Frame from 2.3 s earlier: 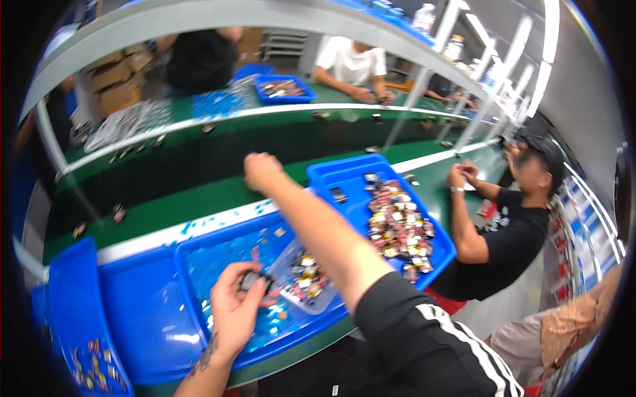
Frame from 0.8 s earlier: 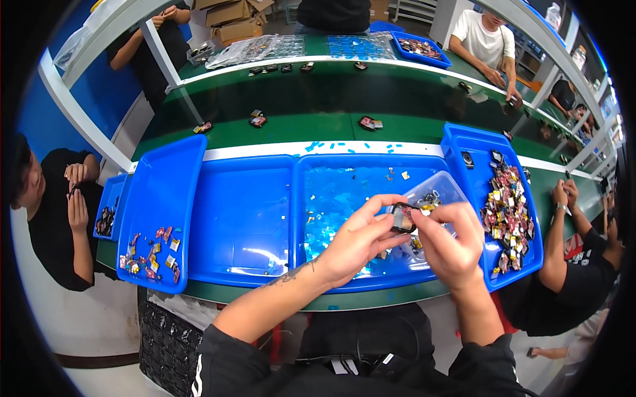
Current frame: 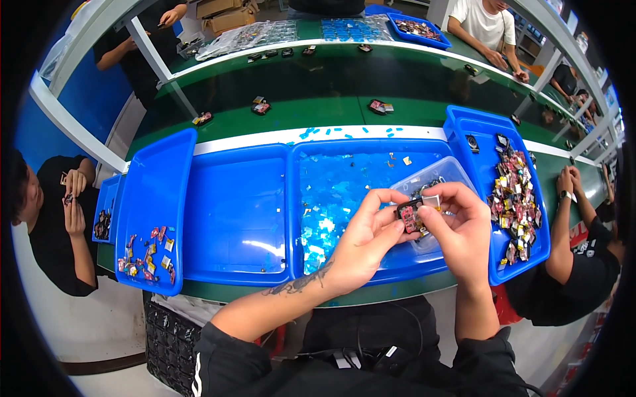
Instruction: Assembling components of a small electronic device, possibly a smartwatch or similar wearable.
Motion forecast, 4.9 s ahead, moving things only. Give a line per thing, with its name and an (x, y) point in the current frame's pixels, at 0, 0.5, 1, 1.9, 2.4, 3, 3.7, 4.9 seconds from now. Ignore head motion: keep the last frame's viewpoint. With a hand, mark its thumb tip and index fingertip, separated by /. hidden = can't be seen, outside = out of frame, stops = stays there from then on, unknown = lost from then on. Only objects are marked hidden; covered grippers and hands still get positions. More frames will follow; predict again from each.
black smartwatch case with red circuit board and battery: (412, 213) (414, 216) (416, 210) (416, 224) (424, 226) (423, 229) (423, 221) (430, 278)
left hand: (401, 218)/(406, 197) (404, 219)/(408, 204) (400, 210)/(406, 202) (414, 226)/(413, 223) (414, 236)/(412, 226) (418, 235)/(416, 233) (414, 240)/(420, 218) (424, 264)/(427, 266)
right hand: (421, 211)/(426, 195) (420, 208)/(424, 197) (438, 217)/(441, 206) (432, 241)/(430, 231) (431, 251)/(432, 243) (436, 252)/(440, 239) (425, 237)/(429, 233) (430, 282)/(433, 274)

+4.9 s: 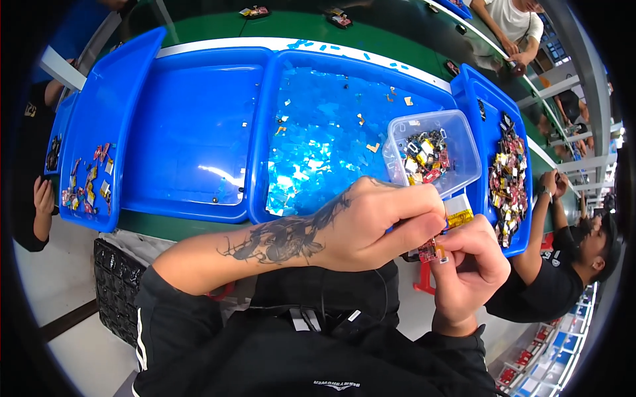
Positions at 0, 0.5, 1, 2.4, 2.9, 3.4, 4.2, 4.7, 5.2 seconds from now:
black smartwatch case with red circuit board and battery: (432, 243) (421, 243) (422, 224) (432, 236) (406, 230) (404, 220) (422, 247) (434, 253) (434, 250)
left hand: (433, 225)/(431, 227) (417, 284)/(437, 230) (414, 249)/(426, 216) (423, 266)/(444, 205) (390, 243)/(403, 200) (398, 242)/(406, 200) (409, 266)/(436, 205) (418, 280)/(434, 216) (427, 266)/(431, 218)
right hand: (426, 247)/(436, 238) (424, 256)/(434, 245) (424, 248)/(437, 242) (425, 256)/(431, 245) (417, 252)/(412, 245) (407, 254)/(406, 241) (418, 280)/(425, 258) (426, 282)/(433, 265) (423, 277)/(429, 262)

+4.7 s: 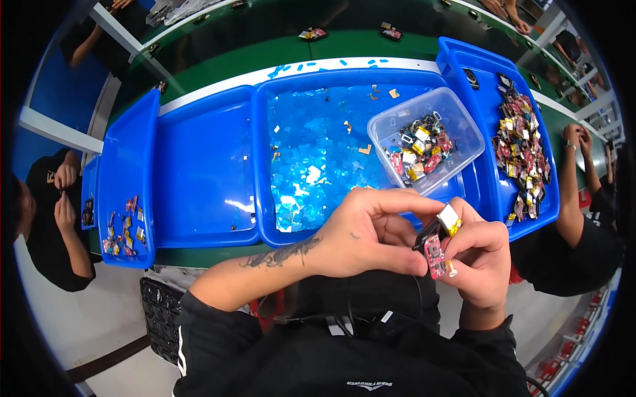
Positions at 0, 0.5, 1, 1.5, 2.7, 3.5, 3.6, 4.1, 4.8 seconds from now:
black smartwatch case with red circuit board and battery: (434, 244) (436, 241) (438, 233) (402, 230) (429, 225) (432, 222) (431, 223) (434, 220) (435, 208)
left hand: (417, 276)/(434, 205) (427, 259)/(434, 207) (430, 251)/(438, 202) (389, 248)/(406, 203) (416, 248)/(427, 189) (423, 247)/(432, 189) (423, 248)/(433, 190) (426, 247)/(436, 189) (424, 221)/(434, 183)
right hand: (429, 275)/(434, 257) (428, 271)/(433, 254) (432, 263)/(437, 248) (409, 259)/(408, 247) (424, 262)/(433, 238) (429, 253)/(432, 236) (429, 253)/(434, 237) (428, 256)/(434, 240) (429, 237)/(439, 227)

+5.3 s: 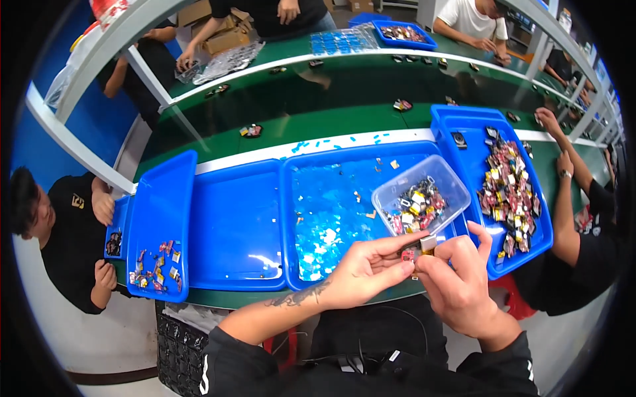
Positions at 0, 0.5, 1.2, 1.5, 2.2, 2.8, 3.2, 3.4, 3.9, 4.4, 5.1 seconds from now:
black smartwatch case with red circuit board and battery: (416, 252) (423, 271) (425, 267) (424, 266) (432, 265) (403, 263) (405, 253) (420, 239) (415, 243) (415, 240) (411, 239)
left hand: (408, 268)/(423, 232) (403, 287)/(422, 247) (407, 288)/(427, 247) (408, 285)/(426, 247) (411, 282)/(431, 248) (395, 279)/(411, 248) (392, 270)/(403, 244) (404, 252)/(411, 227) (406, 263)/(408, 230) (406, 257)/(407, 230) (400, 251)/(406, 231)
right hand: (422, 270)/(422, 265) (430, 289)/(435, 285) (426, 290)/(425, 285) (428, 286)/(424, 281) (430, 281)/(428, 280) (415, 280)/(414, 273) (413, 280)/(416, 272) (431, 272)/(448, 258) (416, 268)/(431, 254) (413, 267)/(426, 251) (413, 261)/(425, 240)

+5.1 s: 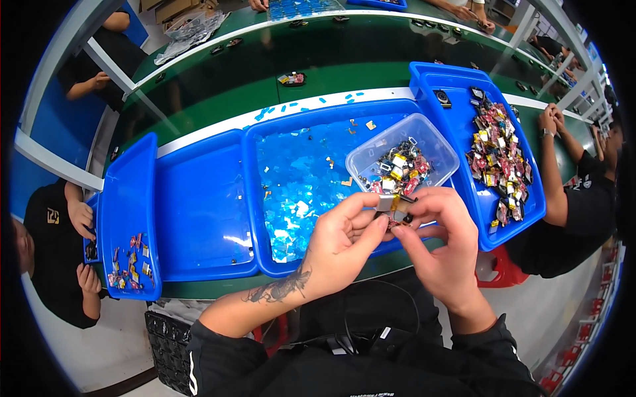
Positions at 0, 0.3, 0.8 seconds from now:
right hand: (400, 233)/(413, 209) (399, 239)/(425, 195) (402, 240)/(428, 199)

